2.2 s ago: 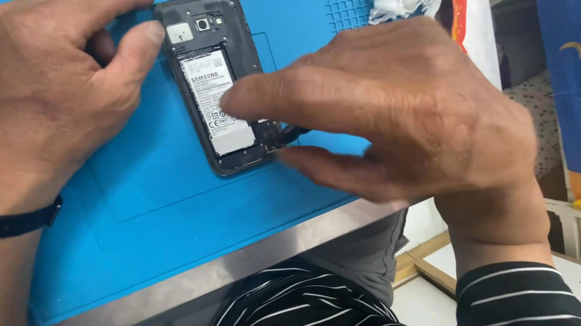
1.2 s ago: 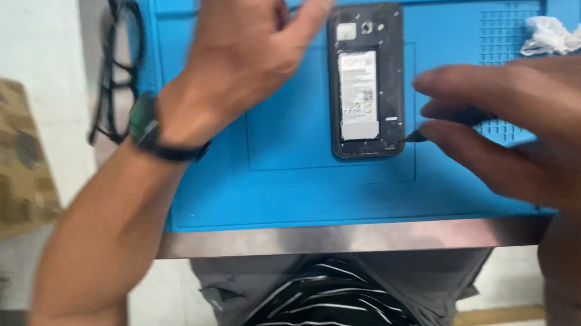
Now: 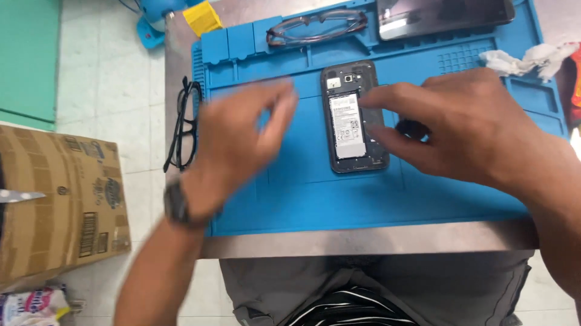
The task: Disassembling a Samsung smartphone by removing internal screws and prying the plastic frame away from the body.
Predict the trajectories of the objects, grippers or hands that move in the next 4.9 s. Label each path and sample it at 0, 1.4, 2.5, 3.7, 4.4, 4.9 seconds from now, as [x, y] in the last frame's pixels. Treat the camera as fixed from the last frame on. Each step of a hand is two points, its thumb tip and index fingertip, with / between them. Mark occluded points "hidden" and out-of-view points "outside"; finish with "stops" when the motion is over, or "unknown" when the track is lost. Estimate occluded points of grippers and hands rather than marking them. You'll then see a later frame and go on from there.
small black screwdriver: [411, 129] [386, 156] [346, 156] hidden hidden hidden
left hand: [291, 106]/[295, 95] [317, 78]/[318, 74] [317, 76]/[318, 74] [316, 78]/[320, 69] stops
right hand: [376, 123]/[370, 107] [373, 159]/[365, 133] [356, 150]/[352, 141] [319, 157]/[289, 159] [312, 162]/[290, 165] [332, 143]/[315, 143]

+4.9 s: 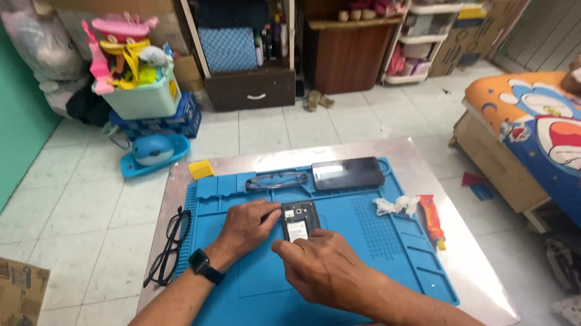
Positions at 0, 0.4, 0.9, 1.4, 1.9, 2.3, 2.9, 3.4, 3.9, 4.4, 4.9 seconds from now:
small black screwdriver: hidden hidden hidden [301, 262] [293, 258] [295, 252] [290, 240] [306, 249] [298, 267] [292, 264] [292, 257]
left hand: [278, 211]/[282, 206] [277, 211]/[281, 207] [277, 210]/[281, 210] [278, 211]/[280, 208] [278, 210]/[279, 209] [259, 226]/[267, 220] [291, 312]/[269, 281] [302, 301]/[280, 279] [302, 304]/[285, 275] [299, 299]/[284, 273] [298, 297]/[285, 275]
right hand: [290, 254]/[279, 255] [288, 259]/[272, 254] [288, 263]/[264, 247] [285, 261]/[269, 246] [285, 263]/[264, 247] [288, 261]/[271, 233] [282, 241]/[277, 225] [295, 243]/[293, 229] [293, 253]/[283, 236] [295, 268]/[268, 249] [293, 254]/[275, 233]

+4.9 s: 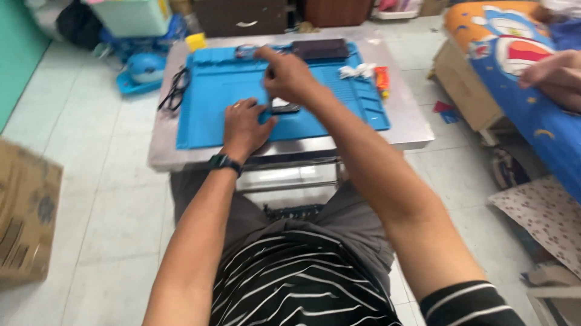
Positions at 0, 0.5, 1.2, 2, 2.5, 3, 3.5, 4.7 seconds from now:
small black screwdriver: [271, 80] [277, 80] [274, 75] [287, 77] [286, 76] [281, 78] [287, 76] [286, 78]
right hand: [271, 76]/[258, 58] [274, 74]/[266, 54] [266, 70]/[265, 56] [280, 66]/[274, 55] [279, 67]/[273, 56] [276, 72]/[264, 61] [279, 69]/[274, 60] [279, 69]/[274, 62]

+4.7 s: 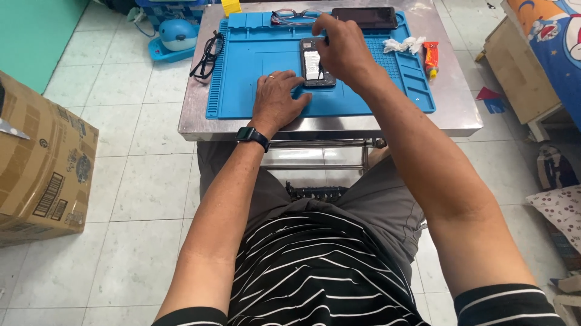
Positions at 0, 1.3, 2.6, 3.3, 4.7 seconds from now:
small black screwdriver: [325, 51] hidden [316, 46] [319, 47] [312, 46]
right hand: [318, 40]/[314, 32] [310, 44]/[307, 32] [314, 48]/[308, 30] [313, 45]/[314, 25] [311, 44]/[303, 25]

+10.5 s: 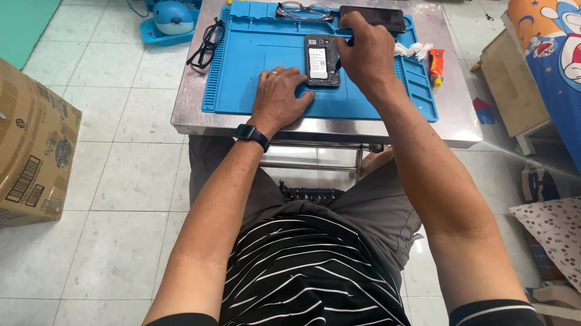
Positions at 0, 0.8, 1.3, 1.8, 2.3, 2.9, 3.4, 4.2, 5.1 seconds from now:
small black screwdriver: [346, 49] [336, 42] [332, 40] [336, 39] [338, 40] [337, 41] [341, 39] [333, 37] [334, 42]
right hand: [338, 35]/[345, 25] [332, 38]/[323, 25] [328, 37]/[320, 21] [332, 41]/[317, 19] [336, 43]/[325, 22] [332, 47]/[325, 26] [338, 37]/[336, 26] [332, 36]/[318, 17] [333, 42]/[323, 23]

